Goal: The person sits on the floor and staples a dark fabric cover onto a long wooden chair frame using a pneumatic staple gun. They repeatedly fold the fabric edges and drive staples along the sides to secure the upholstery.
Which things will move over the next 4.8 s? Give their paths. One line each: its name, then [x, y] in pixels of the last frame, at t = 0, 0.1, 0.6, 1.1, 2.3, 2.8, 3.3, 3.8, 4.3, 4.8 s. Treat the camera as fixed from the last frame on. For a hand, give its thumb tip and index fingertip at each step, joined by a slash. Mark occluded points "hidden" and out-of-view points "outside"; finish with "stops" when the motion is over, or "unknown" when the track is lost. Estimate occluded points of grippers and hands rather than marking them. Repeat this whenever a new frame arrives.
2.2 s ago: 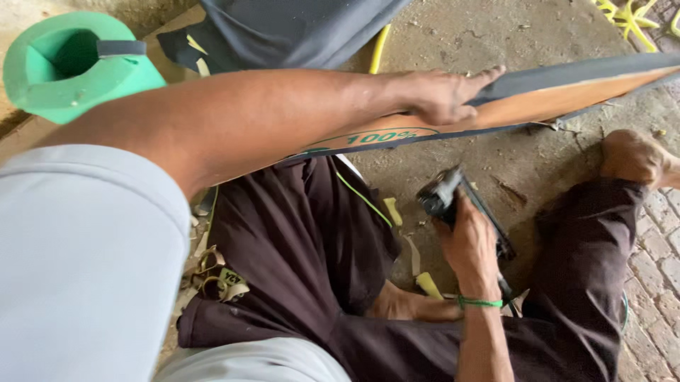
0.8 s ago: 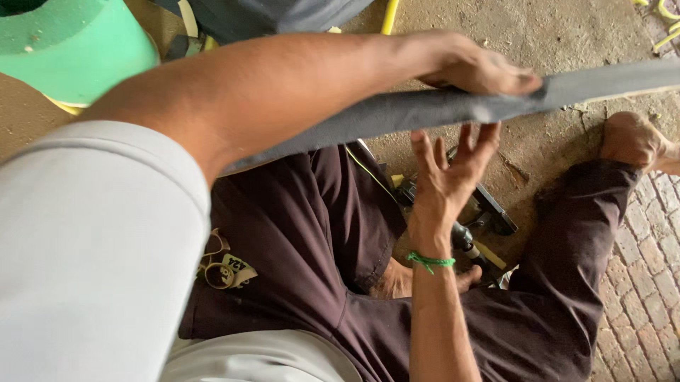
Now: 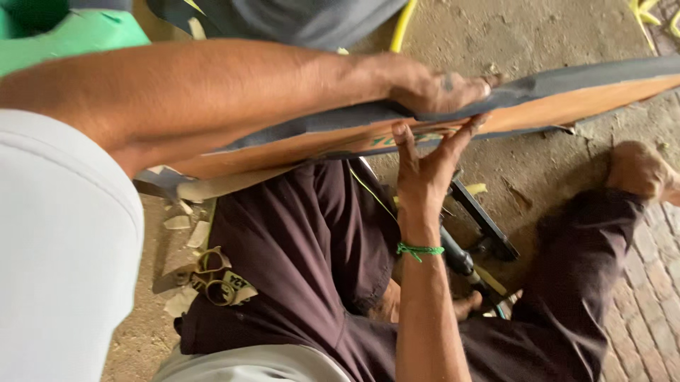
long wooden panel with dark grey fabric cover: [457, 122] [457, 123] [454, 122] [460, 125] [461, 125] [460, 122] [460, 119] [461, 121] [456, 137] [450, 127]
black pneumatic staple gun: [459, 221] [459, 221] [451, 220] [543, 205] [544, 193] [535, 192] [505, 193] [467, 219] [463, 209] [463, 209]
left hand: [477, 102]/[498, 70] [474, 107]/[497, 75] [473, 116]/[513, 83] [466, 115]/[514, 82] [462, 118]/[516, 85] [458, 117]/[516, 84] [448, 119]/[515, 76] [453, 133]/[512, 83] [470, 156]/[512, 101] [489, 122]/[517, 94]
right hand: [392, 126]/[482, 113] [394, 125]/[483, 112] [421, 232]/[440, 208] [514, 198]/[541, 179] [515, 178]/[550, 173] [508, 178]/[548, 168] [483, 181]/[506, 180] [425, 214]/[443, 195] [412, 147]/[405, 173] [423, 149]/[398, 165]

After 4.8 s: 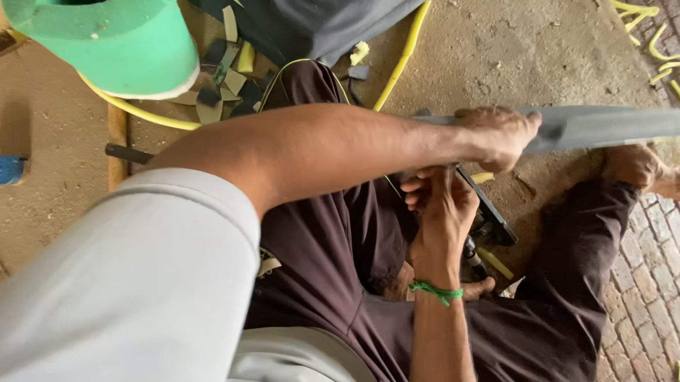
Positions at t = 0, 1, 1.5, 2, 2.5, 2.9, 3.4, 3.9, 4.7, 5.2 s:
long wooden panel with dark grey fabric cover: [467, 140] [457, 172] [450, 170] [448, 168] [451, 152] [451, 146] [471, 134] [471, 143] [471, 137] [474, 132]
left hand: [501, 136]/[528, 112] [381, 204]/[442, 181] [386, 217]/[433, 197] [392, 210]/[431, 195] [396, 192]/[440, 177] [392, 188]/[438, 174] [409, 159]/[466, 152] [409, 164]/[452, 136] [413, 161]/[448, 124] [498, 97]/[475, 125]
right hand: [448, 162]/[422, 175] [444, 202]/[431, 199] [438, 209]/[427, 208] [451, 189]/[443, 194] [456, 171]/[445, 183] [461, 160]/[450, 180] [496, 141]/[480, 158] [475, 152]/[465, 173] [481, 146]/[466, 165] [476, 130]/[452, 151]

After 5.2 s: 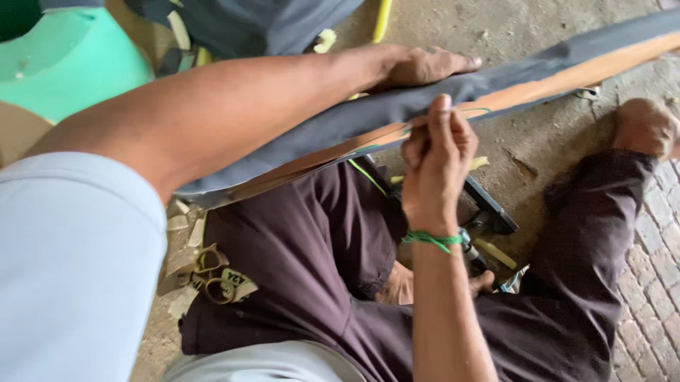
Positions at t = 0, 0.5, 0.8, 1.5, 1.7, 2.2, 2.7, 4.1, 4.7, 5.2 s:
long wooden panel with dark grey fabric cover: [452, 104] [475, 112] [493, 122] [489, 119] [491, 123] [485, 116] [488, 110] [455, 113] [438, 109] [461, 103]
black pneumatic staple gun: [467, 214] [467, 214] [467, 214] [474, 208] [535, 201] [538, 185] [522, 183] [454, 214] stops
left hand: [478, 58]/[459, 95] [466, 93]/[469, 76] [467, 111]/[480, 77] [459, 119]/[484, 77] [467, 122]/[499, 79] [457, 118]/[500, 79] [462, 121]/[500, 74] [481, 154]/[488, 71] [432, 91]/[440, 83] [411, 140]/[454, 89]
right hand: [447, 103]/[424, 130] [428, 126]/[408, 143] [428, 134]/[410, 143] [451, 216]/[471, 196] [508, 203]/[513, 190] [516, 181]/[513, 186] [497, 184]/[500, 184] [397, 148]/[376, 170] [388, 142]/[369, 160] [386, 155]/[381, 154]

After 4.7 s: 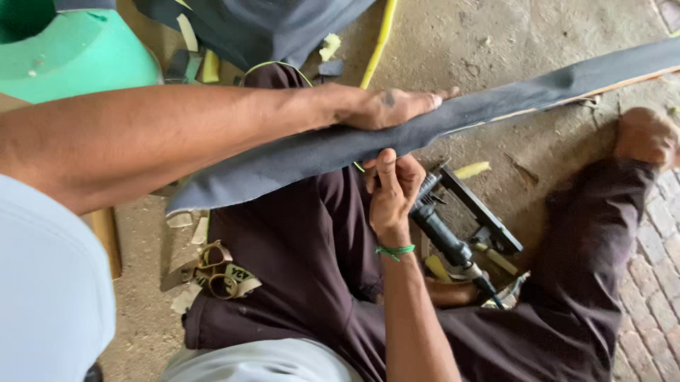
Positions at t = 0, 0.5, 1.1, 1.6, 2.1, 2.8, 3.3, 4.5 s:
long wooden panel with dark grey fabric cover: [441, 119] [462, 113] [465, 106] [465, 108] [471, 106] [470, 172] [459, 143] [455, 108]
black pneumatic staple gun: [452, 214] [452, 214] [473, 186] [487, 177] [468, 178] [483, 255] [483, 255] [450, 209]
left hand: [435, 102]/[443, 95] [415, 148]/[455, 99] [412, 123]/[451, 80] [410, 127]/[452, 81] [411, 129]/[452, 75] [400, 216]/[473, 159] [435, 194]/[465, 121] [377, 141]/[417, 96]
right hand: [392, 150]/[374, 167] [391, 162]/[386, 161] [453, 195]/[468, 189] [458, 183]/[472, 176] [440, 188]/[453, 180] [411, 256]/[427, 222] [370, 191]/[364, 205] [418, 223]/[451, 198]

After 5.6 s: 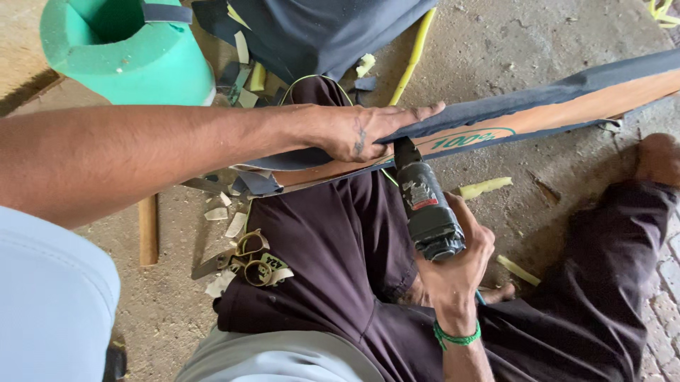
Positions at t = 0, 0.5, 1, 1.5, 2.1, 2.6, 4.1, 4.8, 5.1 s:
long wooden panel with dark grey fabric cover: [478, 122] [469, 137] [482, 187] [480, 185] [474, 189] [471, 187] [448, 87] [451, 97] [472, 103]
black pneumatic staple gun: [427, 207] [479, 224] [477, 240] stops
left hand: [390, 152]/[444, 101] [391, 170]/[445, 131] [408, 211]/[426, 163] [399, 163]/[401, 159] [401, 165]/[403, 162] [396, 163]/[398, 163] [346, 148]/[376, 100] [365, 84]/[391, 74] [425, 91]/[435, 111]
right hand: [422, 230]/[441, 198] [458, 244]/[485, 211] [460, 245]/[467, 228] [434, 198]/[449, 158] [527, 181]/[530, 158] [526, 195]/[537, 184] [380, 125]/[377, 141] [371, 135]/[361, 163] [366, 146]/[355, 171]

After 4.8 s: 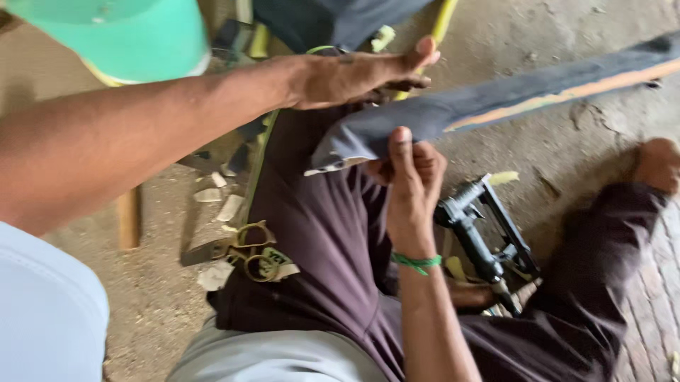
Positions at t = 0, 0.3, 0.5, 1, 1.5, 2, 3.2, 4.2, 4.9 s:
long wooden panel with dark grey fabric cover: [510, 98] [521, 102] [545, 106] [578, 123] [576, 116] [576, 110] [572, 114] [574, 112] [575, 106]
black pneumatic staple gun: [478, 228] [478, 228] [478, 228] [478, 228] [478, 228] [478, 228] [500, 194] [470, 204] [496, 230]
left hand: [414, 73]/[429, 56] [464, 81]/[463, 101] [446, 94]/[459, 87] [438, 157]/[472, 109] [461, 108]/[469, 91] [448, 127]/[478, 88] [428, 138]/[487, 91] [422, 149]/[488, 86] [447, 160]/[490, 99]
right hand: [405, 132]/[387, 162] [396, 144]/[377, 170] [388, 151]/[370, 173] [390, 171]/[369, 176] [433, 146]/[405, 172] [414, 151]/[391, 160] [471, 209]/[504, 199] [456, 224]/[484, 193] [419, 209]/[421, 198]

